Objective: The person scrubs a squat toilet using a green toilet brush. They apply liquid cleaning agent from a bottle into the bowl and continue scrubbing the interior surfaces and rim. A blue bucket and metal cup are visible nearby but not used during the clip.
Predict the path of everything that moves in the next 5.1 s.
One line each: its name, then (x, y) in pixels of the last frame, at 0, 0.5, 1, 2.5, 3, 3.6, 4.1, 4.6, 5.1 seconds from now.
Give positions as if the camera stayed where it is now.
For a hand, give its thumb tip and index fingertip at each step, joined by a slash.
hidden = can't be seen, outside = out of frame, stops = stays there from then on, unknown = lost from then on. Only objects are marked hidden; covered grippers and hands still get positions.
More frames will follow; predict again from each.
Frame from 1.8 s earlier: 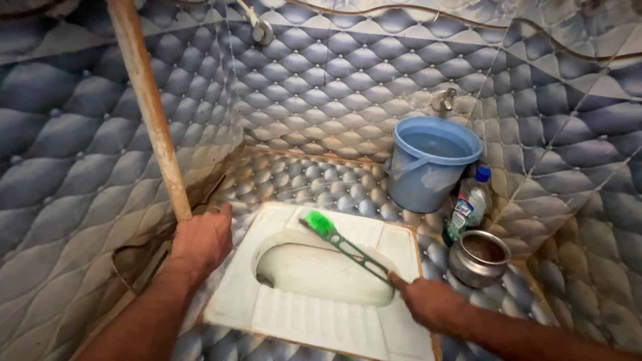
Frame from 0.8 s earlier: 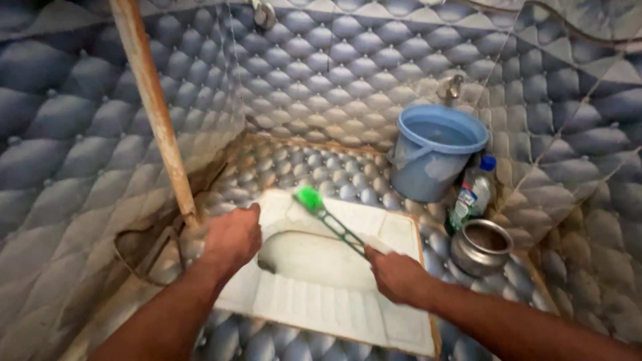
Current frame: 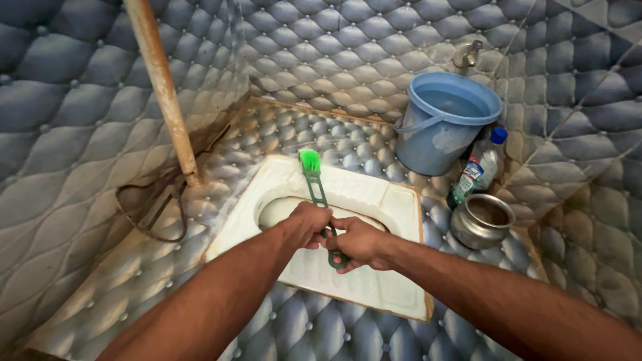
green toilet brush: (321, 203) (296, 202) (265, 189) (280, 196) (288, 195) (295, 199) (286, 194) (296, 195) (303, 198)
left hand: (331, 211)/(333, 225) (290, 219)/(289, 223) (260, 211)/(254, 190) (278, 218)/(272, 204) (281, 214)/(279, 200) (288, 220)/(283, 201) (283, 213)/(277, 198) (291, 211)/(287, 196) (297, 217)/(291, 207)
right hand: (321, 243)/(319, 239) (323, 240)/(319, 231) (379, 200)/(376, 204) (388, 195)/(385, 200) (374, 199)/(379, 191) (387, 194)/(392, 187) (403, 191)/(410, 182) (404, 189)/(412, 181) (413, 185)/(421, 177)

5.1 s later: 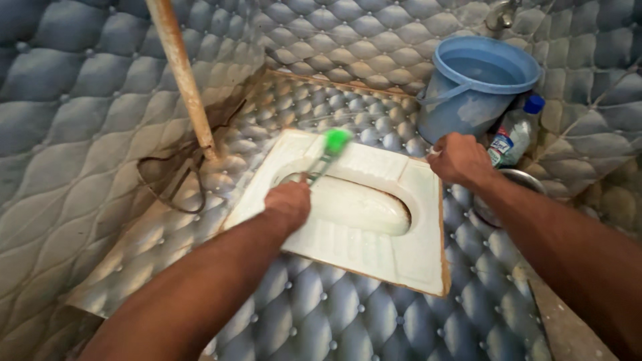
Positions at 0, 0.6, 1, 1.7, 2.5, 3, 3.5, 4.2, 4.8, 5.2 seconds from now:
green toilet brush: (314, 172) (324, 173) (362, 184) (312, 171) (272, 179) (277, 172) (272, 162) (271, 174) (274, 175) (286, 177)
left hand: (308, 191)/(302, 181) (318, 195)/(311, 190) (349, 208)/(345, 190) (307, 189)/(301, 187) (263, 209)/(255, 185) (266, 206)/(262, 177) (263, 187)/(263, 180) (266, 217)/(265, 191) (274, 215)/(271, 186) (293, 197)/(287, 193)
right hand: (429, 159)/(438, 151) (437, 158)/(446, 150) (436, 161)/(444, 152) (425, 165)/(434, 147) (440, 170)/(452, 155) (429, 168)/(439, 159) (407, 166)/(415, 150) (403, 175)/(408, 159) (349, 195)/(353, 187) (306, 192)/(304, 211)

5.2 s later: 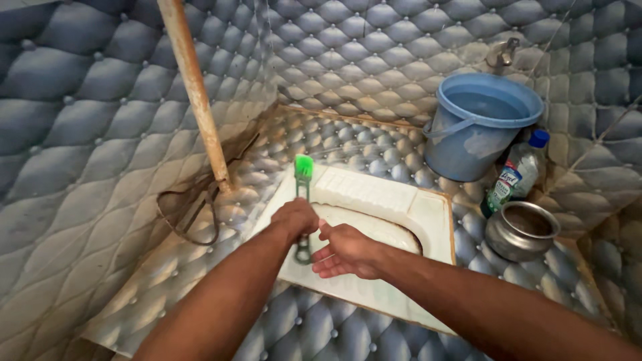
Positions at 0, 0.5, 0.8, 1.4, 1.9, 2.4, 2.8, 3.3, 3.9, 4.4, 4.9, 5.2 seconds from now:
green toilet brush: (303, 208) (337, 208) (349, 215) (340, 218) (337, 229) (333, 228) (355, 214) (380, 227) (394, 205) (385, 198) (371, 198) (387, 230)
left hand: (309, 227)/(304, 223) (294, 214)/(293, 221) (272, 214)/(268, 218) (270, 199)/(264, 195) (262, 198)/(256, 196) (261, 195)/(256, 192) (261, 194)/(257, 190) (267, 192)/(262, 188) (267, 195)/(263, 193) (264, 196)/(259, 195) (269, 195)/(264, 195) (269, 196)/(264, 196)
right hand: (322, 222)/(321, 241) (350, 232)/(350, 217) (397, 259)/(381, 225) (385, 256)/(372, 228) (389, 268)/(373, 236) (378, 265)/(367, 236) (407, 253)/(384, 219) (441, 253)/(407, 228) (461, 226)/(424, 204) (454, 220)/(416, 197) (426, 225)/(399, 201) (432, 258)/(413, 235)

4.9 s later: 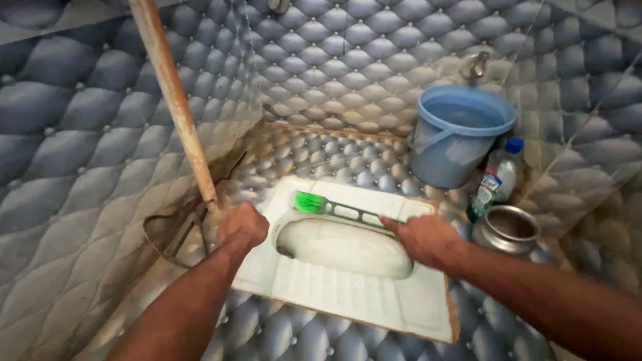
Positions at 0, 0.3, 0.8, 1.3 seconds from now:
green toilet brush: (358, 215) (376, 246) (349, 219) (341, 225)
right hand: (412, 239)/(385, 216) (421, 271)/(401, 249) (387, 246)/(378, 226) (376, 254)/(368, 233)

